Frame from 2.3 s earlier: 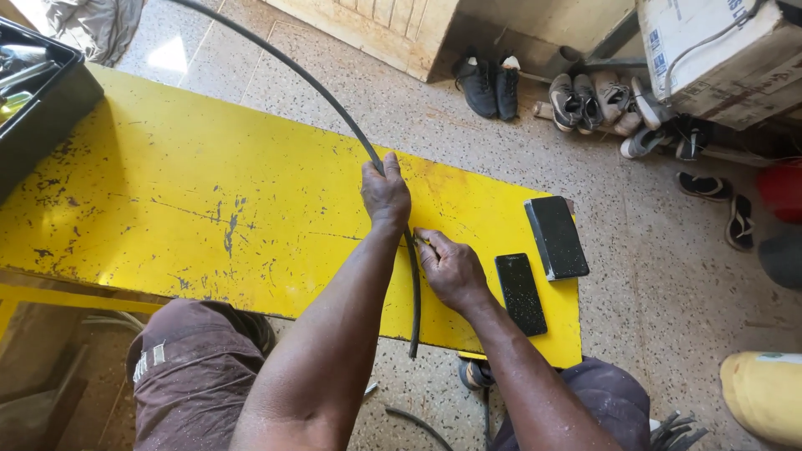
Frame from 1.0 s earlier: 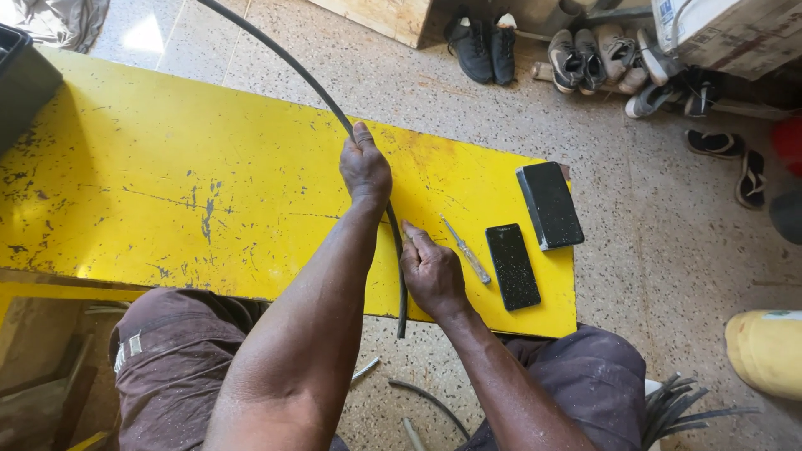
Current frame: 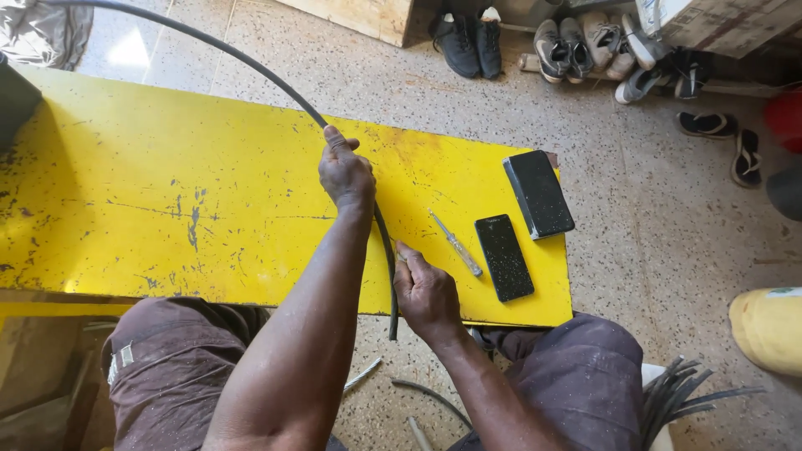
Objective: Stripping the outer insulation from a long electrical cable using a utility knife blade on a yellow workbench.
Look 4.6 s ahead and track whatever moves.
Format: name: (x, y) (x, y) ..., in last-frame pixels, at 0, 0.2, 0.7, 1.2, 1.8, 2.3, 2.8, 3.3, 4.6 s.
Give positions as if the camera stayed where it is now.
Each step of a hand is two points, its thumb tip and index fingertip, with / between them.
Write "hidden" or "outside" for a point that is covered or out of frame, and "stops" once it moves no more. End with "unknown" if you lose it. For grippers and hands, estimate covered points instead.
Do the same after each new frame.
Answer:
long black electrical cable: (301, 100) (341, 137) (315, 110) (322, 122) (316, 116) (315, 114) (319, 117) (321, 121) (364, 164)
utility knife blade: hidden (394, 256) (400, 250) (406, 245) (412, 256) (414, 268) (416, 286) (419, 305) hidden
left hand: (326, 128)/(357, 143) (343, 145)/(368, 153) (349, 139)/(363, 145) (346, 139)/(367, 145) (344, 139)/(368, 147) (344, 139)/(367, 147) (345, 138)/(367, 147) (343, 138)/(364, 145) (368, 170)/(385, 169)
right hand: (402, 263)/(396, 242) (397, 266)/(393, 245) (408, 248)/(403, 230) (411, 250)/(402, 231) (416, 261)/(410, 241) (419, 279)/(412, 256) (422, 296)/(417, 273) (425, 317)/(418, 291) (407, 335)/(412, 307)

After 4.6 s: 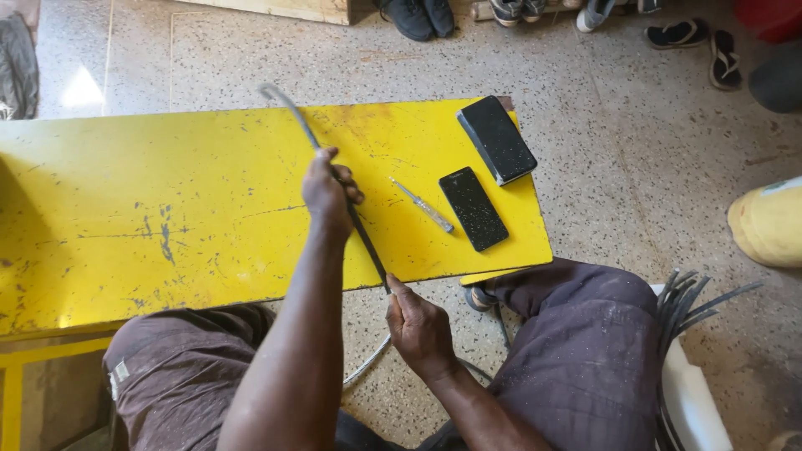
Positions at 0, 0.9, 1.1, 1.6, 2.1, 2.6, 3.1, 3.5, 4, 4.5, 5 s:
left hand: (320, 151)/(338, 147) (331, 152)/(322, 149) stops
right hand: (392, 301)/(392, 273) (408, 287)/(402, 263) (408, 290)/(402, 264) (413, 294)/(407, 267) (410, 290)/(407, 272) (405, 294)/(402, 268) (408, 282)/(404, 258) (405, 275)/(400, 253) (402, 272)/(396, 250) stops

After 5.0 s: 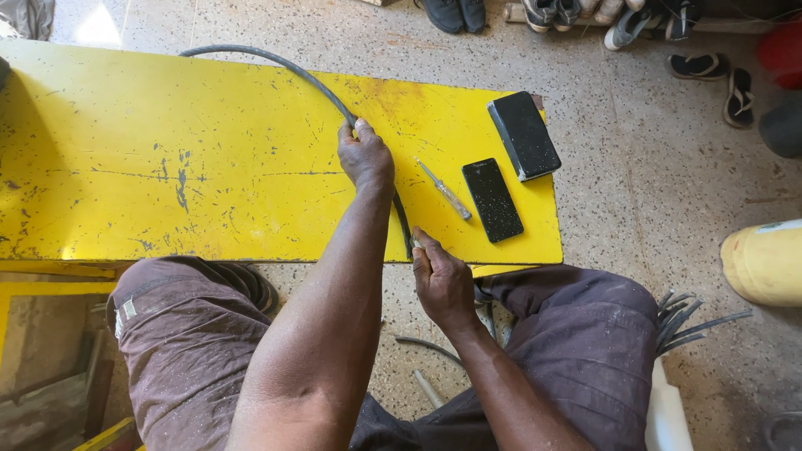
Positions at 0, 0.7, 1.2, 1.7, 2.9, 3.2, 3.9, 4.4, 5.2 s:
long black electrical cable: (337, 103) (336, 104) (339, 102) (319, 116) (442, 170) (459, 179) (456, 186) (432, 202) (461, 196)
utility knife blade: (415, 243) (414, 249) (420, 258) (434, 220) hidden hidden (472, 246) stops
clear-handled tester screwdriver: (446, 192) (446, 192) (446, 192) (450, 185) (460, 226) (467, 226) (458, 229) (441, 234) (502, 362)
left hand: (354, 122)/(352, 117) (355, 123)/(353, 118) (356, 122)/(353, 117) (325, 123)/(333, 118) (444, 346)/(442, 321) (459, 370)/(455, 348) (437, 373)/(436, 370) (407, 353)/(422, 350) (477, 257)/(484, 265)
right hand: (419, 248)/(414, 226) (417, 256)/(415, 235) (429, 269)/(424, 249) (437, 220)/(439, 211) (453, 232)/(437, 250) (462, 227)/(441, 245) (443, 234)/(430, 254) (425, 236)/(422, 262) (520, 377)/(488, 340)

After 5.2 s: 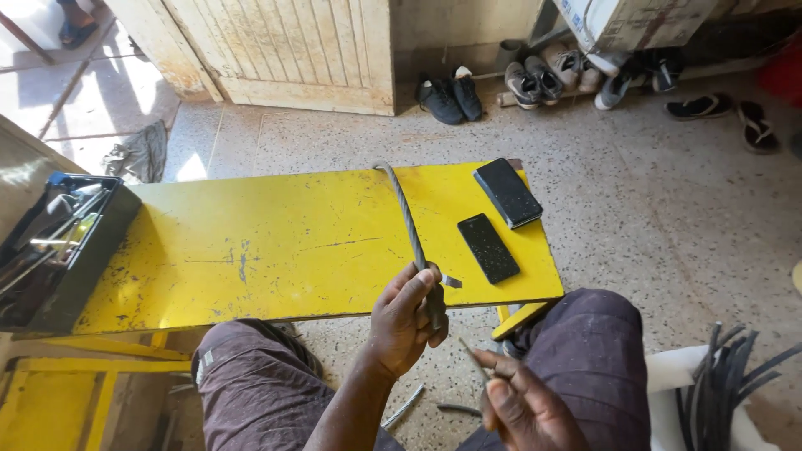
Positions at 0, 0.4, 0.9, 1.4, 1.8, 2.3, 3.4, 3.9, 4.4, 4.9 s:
long black electrical cable: (412, 232) (435, 224) (431, 226) (430, 226) (432, 235) stops
clear-handled tester screwdriver: (484, 372) (490, 357) (499, 357) (499, 356) (504, 351) (514, 360) (519, 361) (514, 349) stops
left hand: (432, 275)/(441, 281) (460, 270)/(469, 280) (458, 269)/(467, 277) (458, 268)/(468, 278) (468, 281)/(476, 293) (468, 276)/(472, 289) (475, 272)/(480, 283) (471, 267)/(477, 281) stops
right hand: (497, 381)/(473, 357) (506, 372)/(487, 343) (514, 371)/(494, 341) (514, 372)/(496, 341) (510, 365)/(498, 336) (516, 380)/(509, 351) (527, 375)/(508, 350) (520, 369)/(513, 338) stops

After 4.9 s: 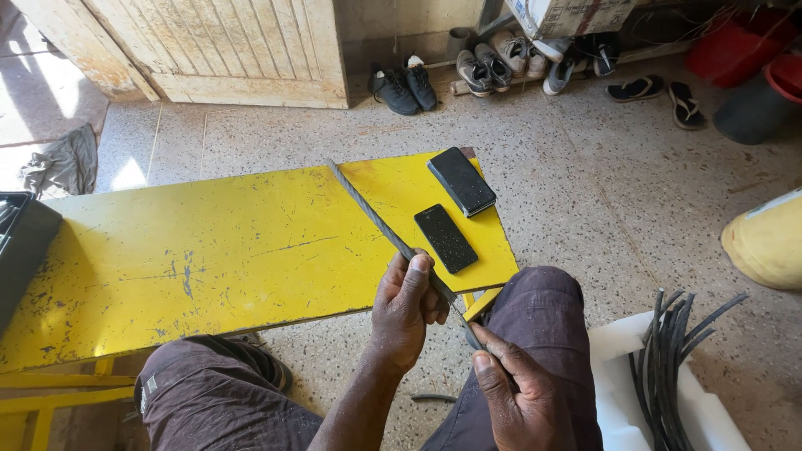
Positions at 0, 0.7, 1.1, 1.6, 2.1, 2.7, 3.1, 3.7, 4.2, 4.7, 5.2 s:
long black electrical cable: (387, 233) (389, 231) (386, 230) (385, 228) (375, 228) (371, 230) (365, 230) (361, 233) (355, 235) (344, 237) (326, 242)
clear-handled tester screwdriver: (474, 338) (471, 340) (467, 339) (457, 339) (448, 340) (439, 334) (435, 334) (424, 329) (411, 324) (410, 337) (423, 347)
left hand: (424, 262)/(432, 271) (424, 263)/(431, 273) (422, 264)/(428, 273) (421, 266)/(426, 280) (416, 266)/(421, 277) (407, 266)/(411, 278) (404, 267)/(407, 279) (399, 267)/(404, 278) (393, 265)/(398, 274) (368, 256)/(393, 292) (378, 269)/(399, 297)
right hand: (480, 358)/(472, 327) (479, 358)/(470, 327) (476, 352)/(464, 324) (465, 354)/(459, 329) (457, 346)/(445, 332) (445, 345)/(437, 327) (437, 344)/(435, 324) (427, 339)/(420, 333) (407, 331)/(409, 327) (407, 344)/(402, 354) (415, 344)/(415, 356)

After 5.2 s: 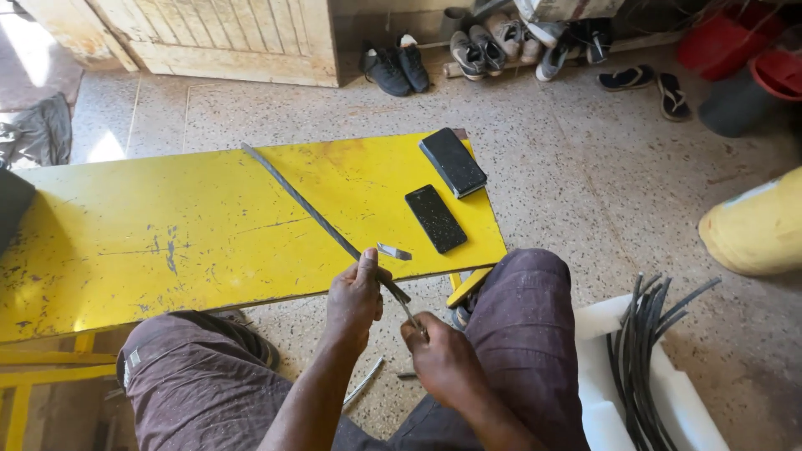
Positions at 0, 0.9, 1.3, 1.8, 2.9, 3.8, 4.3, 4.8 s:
long black electrical cable: (321, 220) (273, 221) (280, 220) (298, 222) (326, 230) (377, 203) stops
clear-handled tester screwdriver: (416, 326) (418, 319) (391, 340) (392, 343) (427, 329) (394, 241) (390, 240) (389, 235)
left hand: (373, 249)/(394, 277) (340, 267)/(366, 292) (329, 275)/(351, 304) (352, 284)/(356, 304) (343, 315)/(359, 309) (385, 365)/(373, 348) (391, 352)/(377, 336) (382, 344)/(389, 328)
right hand: (408, 323)/(408, 334) (402, 323)/(409, 305) (391, 345)/(378, 325) (385, 354)/(375, 327) (407, 328)/(409, 358) (386, 240)/(377, 237) stops

